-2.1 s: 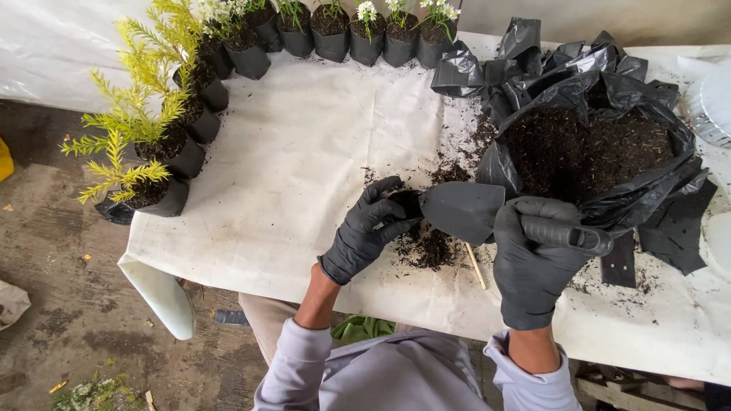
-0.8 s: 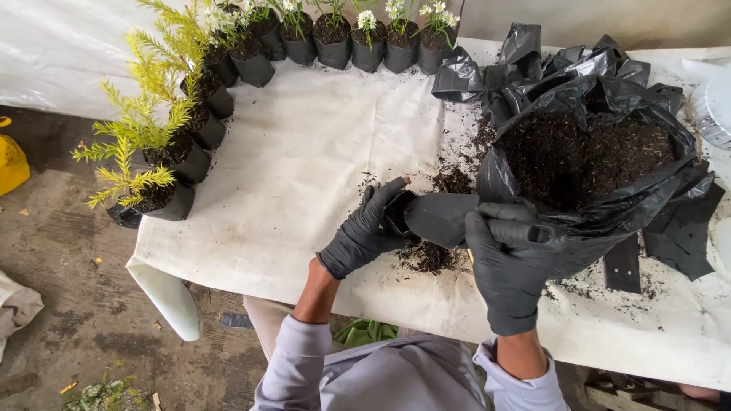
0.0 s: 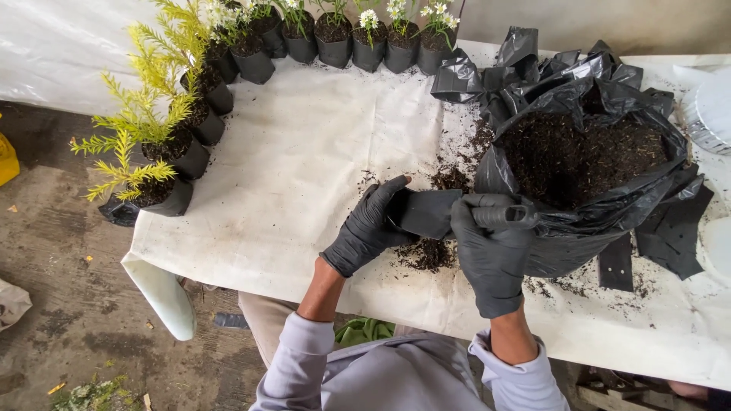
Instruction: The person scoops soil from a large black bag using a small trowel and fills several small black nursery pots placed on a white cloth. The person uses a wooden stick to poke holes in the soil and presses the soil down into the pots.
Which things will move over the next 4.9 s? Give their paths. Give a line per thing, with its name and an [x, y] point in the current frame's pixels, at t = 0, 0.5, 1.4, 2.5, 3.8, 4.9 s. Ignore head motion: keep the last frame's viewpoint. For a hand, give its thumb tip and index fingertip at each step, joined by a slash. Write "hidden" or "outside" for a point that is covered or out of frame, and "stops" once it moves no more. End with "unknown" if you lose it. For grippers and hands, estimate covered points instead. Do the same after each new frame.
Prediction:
small black garden trowel: [455, 215] [458, 216] [483, 261] [507, 295] [459, 209] [442, 192]
small black plastic nursery pot: [400, 212] [399, 214] [385, 192] stops
left hand: [419, 243]/[407, 177] [418, 241]/[406, 179] [390, 211]/[375, 167] [439, 245]/[435, 214] [387, 229]/[356, 167] [385, 227]/[372, 153]
right hand: [447, 208]/[460, 199] [455, 204]/[466, 202] [492, 315]/[495, 290] [503, 306]/[520, 300] [450, 204]/[466, 193] [443, 181]/[448, 170]

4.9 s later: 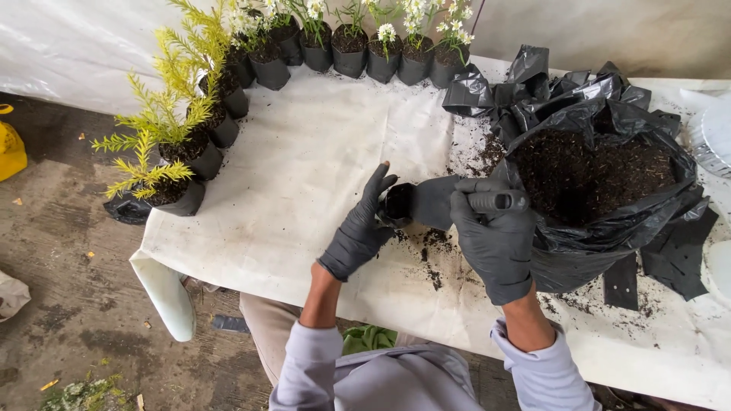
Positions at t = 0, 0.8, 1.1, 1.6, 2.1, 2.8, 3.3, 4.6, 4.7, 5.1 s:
small black garden trowel: [455, 203] [501, 246] [475, 260] [467, 242] [466, 250] [468, 290] [494, 295] [491, 259] [496, 257] [492, 241]
left hand: [395, 235]/[386, 162] [403, 224]/[397, 167] [402, 212]/[389, 160] [395, 250]/[359, 211] [433, 265]/[420, 227] [413, 261]/[407, 226] [435, 255]/[427, 221] [404, 203]/[379, 162] [402, 209]/[379, 171] [386, 239]/[382, 174]
right hand: [456, 192]/[461, 183] [494, 249]/[500, 249] [468, 280]/[471, 267] [465, 264]/[470, 255] [469, 267]/[465, 256] [470, 310]/[468, 302] [498, 306]/[507, 296] [500, 275]/[491, 258] [518, 271]/[505, 251] [508, 231]/[502, 236]

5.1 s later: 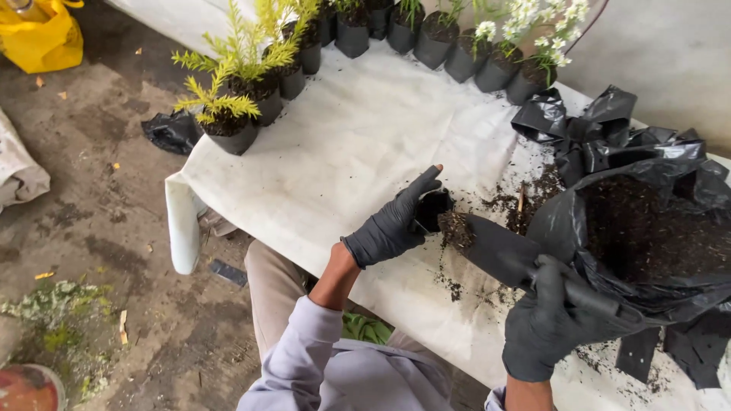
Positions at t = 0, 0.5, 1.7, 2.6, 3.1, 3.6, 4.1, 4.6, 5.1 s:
small black garden trowel: [528, 267] [507, 236] [491, 222] [479, 218] [486, 219] [480, 216] [479, 211] [480, 219] [475, 217]
left hand: [418, 233]/[437, 168] [416, 246]/[434, 179] [427, 250]/[437, 171] [434, 252]/[425, 170] [434, 248]/[427, 169] [437, 248]/[429, 171] [436, 251]/[430, 172] [440, 253]/[432, 174] [445, 248]/[428, 173]
right hand: [549, 262]/[540, 266] [514, 226]/[517, 227] [483, 215]/[506, 203] [474, 206]/[485, 199] [491, 201]/[503, 194] [488, 191]/[494, 195] [486, 191]/[495, 179] [480, 202]/[498, 194] [472, 204]/[489, 194]

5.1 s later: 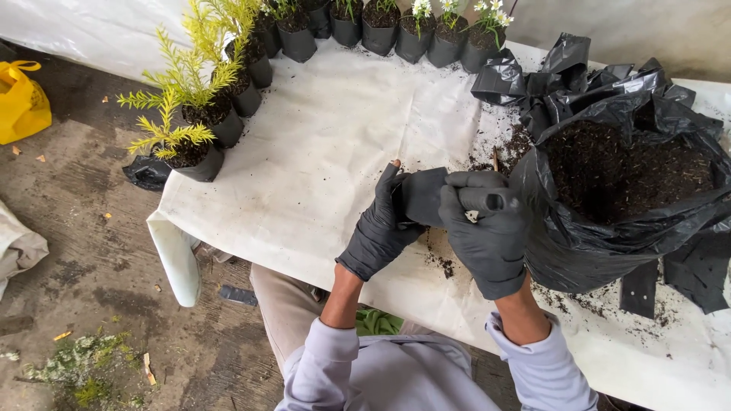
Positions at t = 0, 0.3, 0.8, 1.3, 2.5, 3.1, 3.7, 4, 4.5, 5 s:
small black garden trowel: [443, 198] [449, 197] [531, 225] [649, 196] [696, 239] [527, 231] [487, 214] [475, 216] [480, 215] [462, 208]
left hand: [427, 233]/[394, 163] [429, 235]/[395, 163] [423, 232]/[394, 165] [428, 233]/[401, 167] [429, 228]/[408, 168] [424, 226]/[400, 163] [425, 228]/[398, 160] [416, 236]/[392, 162] stops
right hand: [437, 186]/[451, 173] [451, 185]/[461, 171] [550, 211]/[570, 216] [650, 187]/[664, 186] [725, 235]/outside [545, 219]/[594, 215] [468, 211]/[489, 198] [459, 210]/[479, 191] [468, 201]/[484, 193] [452, 201]/[471, 182]

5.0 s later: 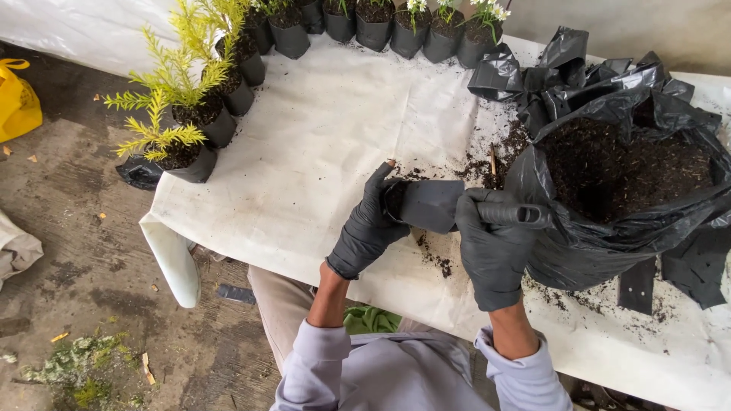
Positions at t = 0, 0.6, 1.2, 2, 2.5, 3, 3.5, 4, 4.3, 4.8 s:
small black garden trowel: [459, 209] [466, 210] [480, 211] [471, 205] [468, 206] [487, 207] [464, 204] [485, 211] [465, 208] [486, 212]
left hand: [408, 237]/[386, 162] [406, 232]/[386, 161] [406, 235]/[388, 164] [421, 229]/[392, 166] [420, 235]/[386, 160] [419, 223]/[389, 164] [424, 227]/[387, 164] [416, 230]/[393, 163] [415, 224]/[395, 163] [419, 221]/[397, 165]
right hand: [449, 201]/[468, 182] [453, 195]/[467, 184] [456, 201]/[474, 192] [458, 193]/[472, 189] [463, 195]/[478, 184] [473, 191]/[487, 188] [452, 192]/[463, 187] [475, 193]/[490, 188] [465, 195]/[477, 188] [480, 195]/[492, 191]

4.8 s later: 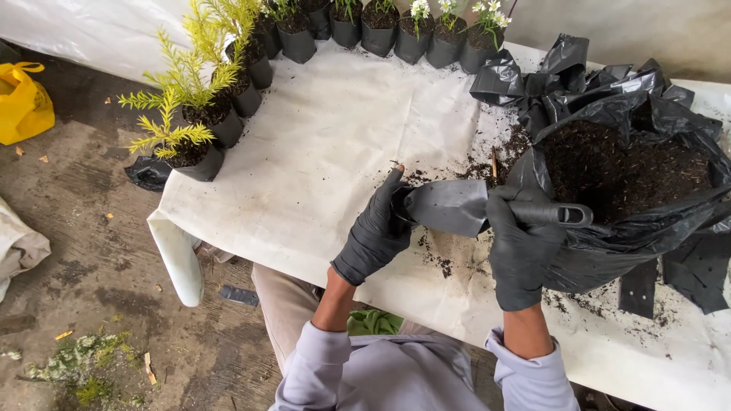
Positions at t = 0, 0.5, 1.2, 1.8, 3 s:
small black garden trowel: [485, 210] [464, 206] [471, 206] [464, 210] [522, 259]
left hand: [420, 220]/[400, 165] [420, 228]/[397, 164] [422, 231]/[399, 168] [401, 231]/[392, 164] [387, 223]/[352, 163]
right hand: [480, 194]/[491, 189] [455, 193]/[465, 187] [465, 195]/[475, 191] [460, 195]/[470, 192] [525, 255]/[532, 254]

